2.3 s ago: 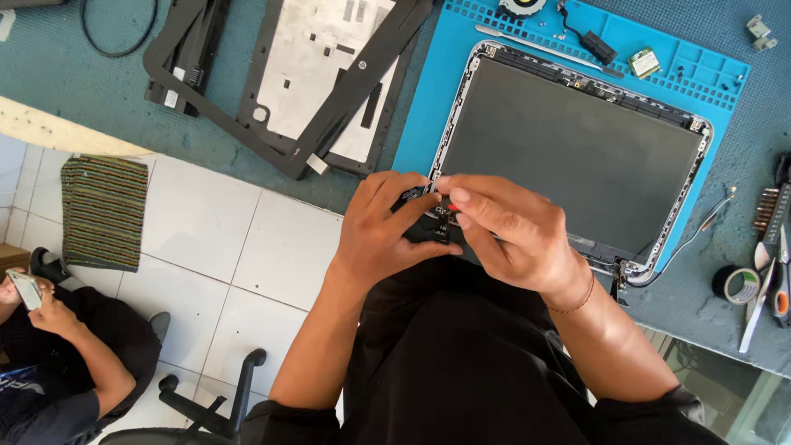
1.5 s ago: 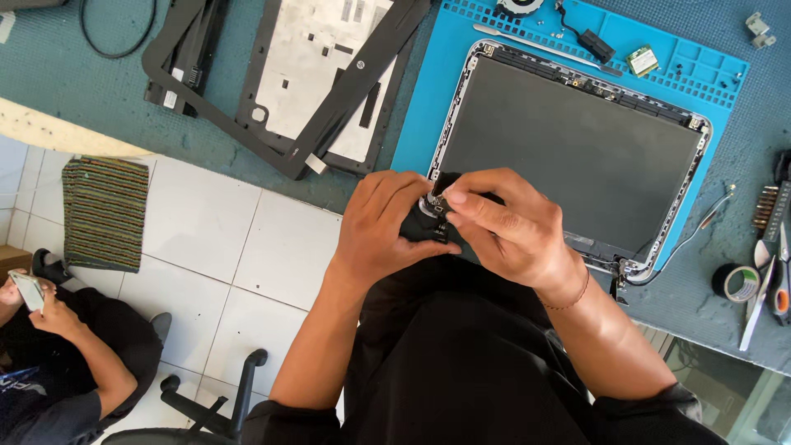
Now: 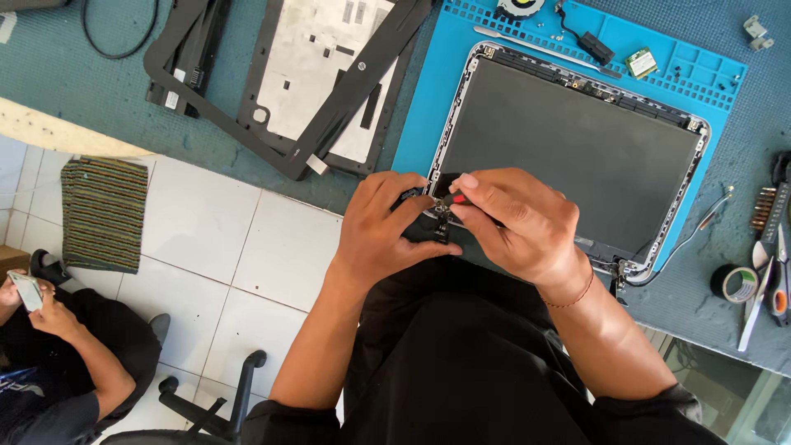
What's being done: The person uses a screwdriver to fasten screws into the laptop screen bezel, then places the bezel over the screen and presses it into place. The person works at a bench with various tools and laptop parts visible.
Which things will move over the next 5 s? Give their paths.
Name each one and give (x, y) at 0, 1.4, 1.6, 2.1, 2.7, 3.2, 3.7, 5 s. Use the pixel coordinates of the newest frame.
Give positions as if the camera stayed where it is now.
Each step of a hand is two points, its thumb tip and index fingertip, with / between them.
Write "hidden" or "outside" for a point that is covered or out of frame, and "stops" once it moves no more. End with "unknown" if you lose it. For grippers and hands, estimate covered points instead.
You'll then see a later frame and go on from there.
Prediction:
red and black screwdriver: (457, 199) (453, 208) (447, 207) (449, 207) (493, 195) (524, 198) (535, 245) (780, 268)
thin antenna wires: (692, 235) (692, 235) (692, 235) (692, 235) (692, 235) (692, 235) (692, 235) (665, 203)
left hand: (462, 249)/(433, 204) (460, 244)/(436, 209) (461, 243)/(436, 209) (460, 245)/(436, 212) (461, 247)/(441, 210) (469, 255)/(445, 211) (480, 269)/(462, 214) (738, 289)/(725, 263)
right hand: (459, 202)/(458, 176) (456, 205)/(447, 189) (456, 208)/(443, 196) (458, 209)/(445, 194) (492, 201)/(527, 161) (528, 193)/(551, 139) (521, 253)/(558, 194) (752, 282)/(782, 258)

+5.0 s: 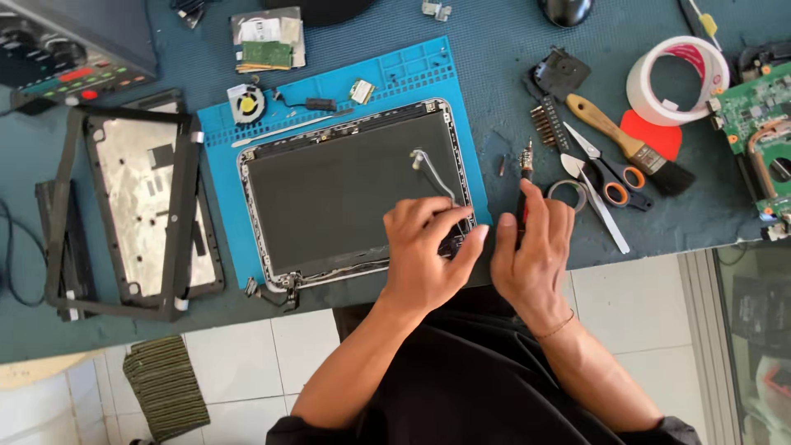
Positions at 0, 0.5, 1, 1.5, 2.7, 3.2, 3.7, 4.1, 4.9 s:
red and black screwdriver: (524, 192) (511, 184) (508, 188) (508, 188) (508, 188) (511, 188) (503, 214) (493, 232) (515, 190)
thin antenna wires: (438, 182) (459, 177) (461, 178) (458, 178) (460, 174) (445, 184) (458, 177) (469, 179) (471, 179)
left hand: (488, 233)/(474, 215) (482, 250)/(473, 222) (481, 250)/(474, 222) (481, 251)/(476, 225) (477, 249)/(469, 240) (461, 240)/(464, 228) (473, 236)/(466, 218) (459, 230)/(451, 208) (468, 234)/(460, 213)
right hand: (510, 216)/(523, 182) (492, 216)/(505, 198) (481, 211)/(482, 204) (480, 212)/(483, 205) (483, 211)/(485, 202) (502, 205)/(490, 194) (514, 219)/(500, 221) (505, 230)/(496, 230) (525, 202)/(508, 200)

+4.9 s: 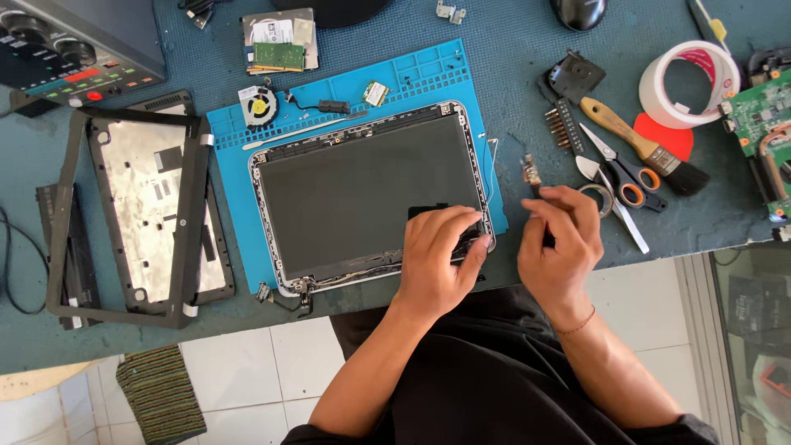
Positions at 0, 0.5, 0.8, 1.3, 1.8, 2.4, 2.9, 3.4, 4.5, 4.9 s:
red and black screwdriver: (536, 192) (507, 239) (511, 246) (511, 239) (520, 226) (509, 245) stops
left hand: (490, 236)/(482, 215) (480, 242)/(475, 228) (482, 244)/(478, 237) (479, 241)/(479, 237) (460, 240)/(463, 240) (468, 226)/(475, 217) (474, 235)/(481, 225) (474, 243)/(480, 237) (477, 228)/(483, 225) (470, 233)/(477, 230)
right hand: (547, 203)/(530, 202) (510, 242)/(501, 244) (494, 241)/(495, 232) (498, 233)/(500, 222) (523, 226)/(519, 216) (501, 239)/(497, 232) (497, 241)/(495, 236) (491, 246)/(491, 238) (497, 240)/(501, 232) (491, 237)/(495, 233)

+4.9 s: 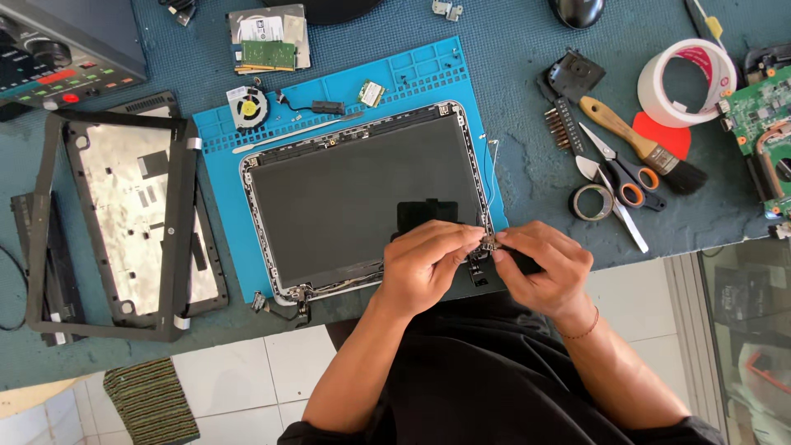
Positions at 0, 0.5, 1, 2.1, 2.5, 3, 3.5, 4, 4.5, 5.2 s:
red and black screwdriver: (509, 251) (508, 256) (511, 256) (555, 248) (609, 189) (585, 136) (619, 158) (606, 158) (602, 166) (602, 168)
black screwdriver bit holder: (565, 127) (565, 127) (565, 127) (565, 127) (565, 127) (558, 123) (589, 109) (566, 116) (549, 118) (550, 118)
left hand: (475, 239)/(482, 237) (474, 248)/(481, 248) (469, 240)/(471, 234) (520, 196)/(531, 198) (543, 158)/(554, 156) (536, 139)/(541, 144) (565, 132)/(571, 130) (547, 140)/(555, 117) (547, 149)/(550, 105) (552, 147)/(547, 112)
right hand: (495, 242)/(498, 238) (496, 244)/(490, 231) (497, 248)/(496, 243) (539, 247)/(532, 227) (580, 175)/(598, 185) (570, 149)/(592, 153) (584, 134)/(611, 159) (568, 137)/(593, 167) (562, 142)/(591, 176) (561, 140)/(584, 178)

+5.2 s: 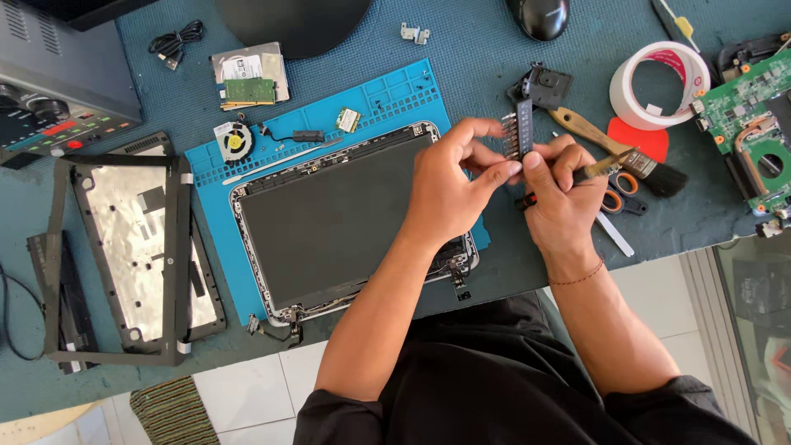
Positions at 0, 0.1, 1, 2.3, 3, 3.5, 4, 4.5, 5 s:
red and black screwdriver: (573, 178) (575, 180) (583, 172) (585, 176) (570, 176) (512, 199) (498, 211) (504, 206) (495, 208)
black screwdriver bit holder: (520, 131) (525, 130) (539, 125) (525, 125) (513, 132) (515, 143) stops
left hand: (515, 164)/(506, 130) (519, 166)/(507, 131) (525, 165)/(525, 133) (517, 161)/(507, 115) (473, 139)/(474, 137) (446, 118)/(446, 103) (422, 182)/(425, 205) (386, 304)/(376, 293) (377, 300)/(374, 288)
right hand: (531, 153)/(558, 188) (531, 155)/(559, 192) (550, 147)/(569, 181) (543, 145)/(562, 186) (537, 142)/(544, 186) (502, 197)/(506, 180) (489, 205)/(489, 187) (496, 201)/(494, 184) (479, 204)/(480, 196)

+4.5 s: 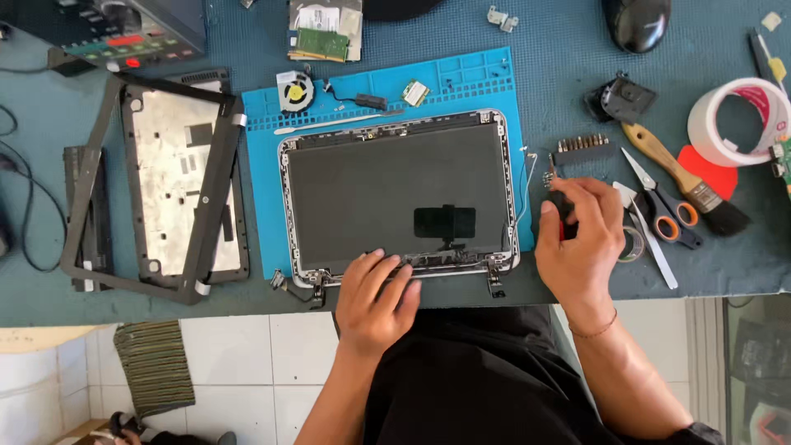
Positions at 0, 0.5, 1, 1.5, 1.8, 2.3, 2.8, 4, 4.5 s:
left hand: (420, 281)/(411, 269) (412, 275)/(409, 263) (404, 274)/(405, 264) (403, 274)/(403, 264) (404, 274)/(404, 264) (403, 273)/(403, 265) (403, 274)/(403, 266) (415, 277)/(405, 267) (420, 280)/(403, 272)
right hand: (552, 202)/(556, 184) (536, 200)/(540, 193) (534, 199)/(537, 198) (529, 200)/(534, 197) (529, 200)/(533, 197) (529, 201)/(534, 197) (529, 201)/(534, 198) (528, 201)/(534, 197) (533, 227)/(540, 224)

